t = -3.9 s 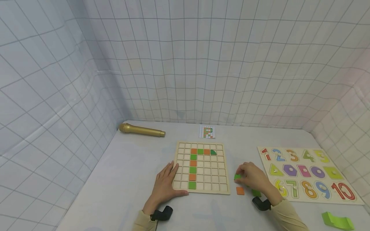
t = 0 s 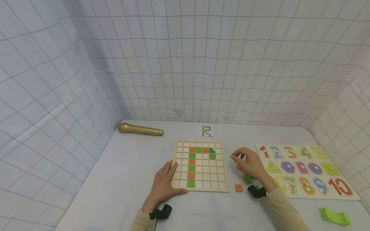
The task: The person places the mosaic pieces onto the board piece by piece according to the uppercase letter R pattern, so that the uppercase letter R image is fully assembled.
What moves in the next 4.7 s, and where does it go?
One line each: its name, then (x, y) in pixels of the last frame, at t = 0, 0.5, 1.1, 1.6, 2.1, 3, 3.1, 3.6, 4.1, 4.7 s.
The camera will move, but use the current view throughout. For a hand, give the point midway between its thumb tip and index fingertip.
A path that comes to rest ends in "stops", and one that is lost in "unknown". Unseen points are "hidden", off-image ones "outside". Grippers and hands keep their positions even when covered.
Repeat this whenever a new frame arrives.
dark green rounded corner tile: hidden (255, 176) (255, 174) (255, 175) (255, 175) (248, 171) (245, 168) (223, 161) (214, 162) (212, 162)
right hand: (226, 157) (239, 164) (244, 174) (247, 177) (247, 177) (242, 171) (238, 169) (219, 161) (209, 161) (207, 161)

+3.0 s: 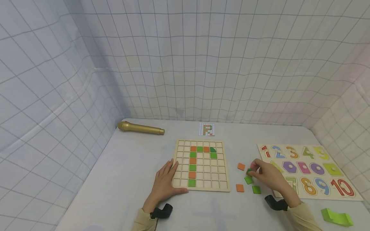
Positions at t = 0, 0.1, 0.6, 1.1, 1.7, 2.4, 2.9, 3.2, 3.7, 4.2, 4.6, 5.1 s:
dark green rounded corner tile: (250, 171) (246, 168) (224, 161) (215, 162) stops
right hand: (243, 171) (240, 169) (220, 161) (210, 161) (208, 160) (208, 162) (210, 158) (217, 157) (227, 158) (232, 164) (234, 166) (234, 167)

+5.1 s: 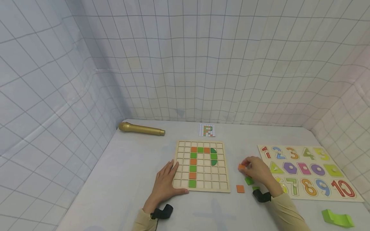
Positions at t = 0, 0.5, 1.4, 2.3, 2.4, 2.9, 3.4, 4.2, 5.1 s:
orange square tile: (242, 167) (241, 168) (211, 161) (207, 162) stops
right hand: (235, 168) (234, 169) (204, 162) (201, 162) (201, 162) (201, 162) (202, 163) (205, 160) (234, 166)

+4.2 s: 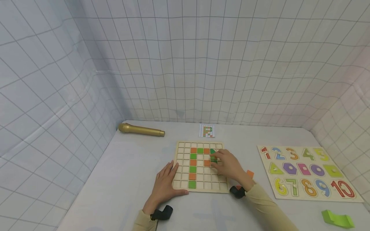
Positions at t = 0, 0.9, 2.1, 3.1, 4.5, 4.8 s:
light green square tile: (249, 181) (249, 181) (249, 181) (249, 181) (208, 160) (202, 162)
right hand: (205, 160) (234, 167) (242, 181) (241, 182) (202, 160) (197, 161)

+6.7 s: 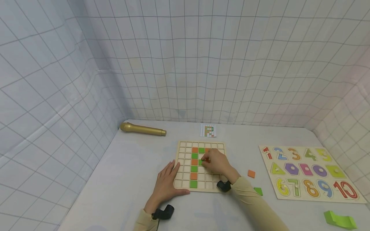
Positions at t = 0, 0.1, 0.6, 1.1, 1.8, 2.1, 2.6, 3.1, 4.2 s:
right hand: (196, 162) (196, 162) (197, 160) (203, 157) (223, 156) (230, 157) (238, 163) (241, 169) (243, 176)

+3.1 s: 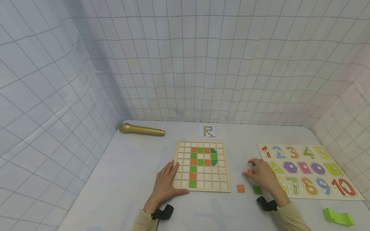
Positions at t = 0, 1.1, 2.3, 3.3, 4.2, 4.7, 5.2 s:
orange square tile: (250, 172) (250, 174) (222, 163) (202, 168) stops
right hand: (240, 168) (242, 175) (216, 165) (195, 169) (195, 167) (196, 169) (199, 164)

